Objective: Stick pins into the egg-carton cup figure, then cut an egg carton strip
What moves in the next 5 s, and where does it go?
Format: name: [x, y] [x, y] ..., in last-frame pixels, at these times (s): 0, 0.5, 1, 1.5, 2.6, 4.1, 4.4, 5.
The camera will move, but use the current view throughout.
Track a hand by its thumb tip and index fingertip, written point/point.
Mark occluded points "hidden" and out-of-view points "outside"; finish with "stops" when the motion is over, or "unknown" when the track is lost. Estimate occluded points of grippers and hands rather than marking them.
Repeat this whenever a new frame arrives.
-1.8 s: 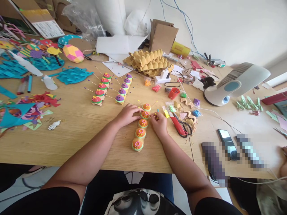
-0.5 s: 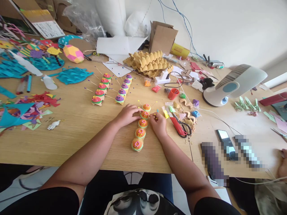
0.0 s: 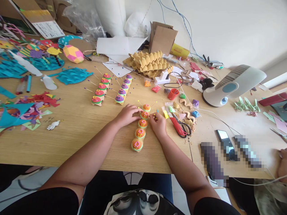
yellow-tipped toothpick pin: [152, 115] [152, 115] [152, 114] [153, 113] [163, 112] hidden hidden [147, 120]
left hand: [141, 118]/[143, 112] [141, 118]/[143, 112] [141, 118]/[143, 111] [141, 117]/[143, 111] [139, 114]/[140, 109] [135, 112]/[136, 110] [139, 114]/[140, 112] [147, 121]/[147, 115]
right hand: [151, 116]/[149, 117] [150, 116]/[150, 117] [152, 115]/[151, 115] [152, 114]/[152, 115] [163, 115]/[162, 108] [158, 117]/[157, 118] [162, 121]/[161, 122] [152, 119]/[151, 119]

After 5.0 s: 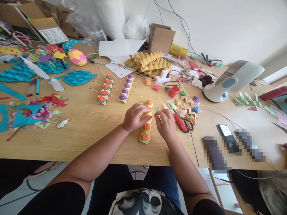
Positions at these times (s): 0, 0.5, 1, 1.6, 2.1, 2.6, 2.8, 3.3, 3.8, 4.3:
red utility knife: [179, 121] [179, 121] [178, 114] [163, 108] [153, 114] [168, 109] [172, 110] [155, 116] [178, 109] [155, 115]
yellow-tipped toothpick pin: [151, 115] [152, 113] [147, 108] [146, 107] [147, 112] [148, 109] [149, 110] [148, 113] [146, 108] [148, 113]
left hand: [151, 116]/[151, 111] [151, 113]/[150, 112] [147, 108]/[148, 107] [146, 108]/[147, 108] [147, 110]/[148, 111] [148, 110]/[148, 112] [148, 110]/[149, 113] [147, 111]/[148, 113] [146, 108]/[147, 111] [148, 110]/[147, 113]
right hand: [156, 115]/[155, 115] [157, 114]/[155, 114] [175, 111]/[176, 109] [161, 111]/[162, 109] [150, 117]/[153, 115] [167, 109]/[167, 111] [171, 108]/[170, 109] [152, 117]/[154, 116] [173, 108]/[174, 108] [152, 117]/[154, 114]

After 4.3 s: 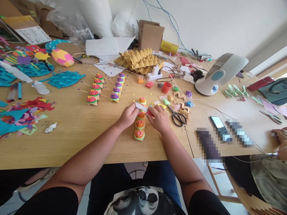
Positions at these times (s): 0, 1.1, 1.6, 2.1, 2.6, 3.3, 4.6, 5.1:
red utility knife: [148, 112] [169, 112] [171, 119] stops
yellow-tipped toothpick pin: [140, 110] [139, 105] [143, 107] [147, 109] [146, 113] [146, 111] [143, 107] [140, 105]
left hand: [140, 106]/[140, 110] [139, 105]/[139, 108] [144, 109]/[141, 108] [147, 114]/[148, 109] [146, 115]/[147, 113] [144, 112]/[147, 110] [140, 109]/[142, 107] [138, 108]/[141, 106]
right hand: [146, 114]/[148, 111] [166, 108]/[167, 108] [155, 105]/[153, 111] [149, 110]/[152, 111] [147, 112]/[148, 116] [149, 111]/[148, 114] [155, 108]/[157, 112] [154, 106]/[152, 112]

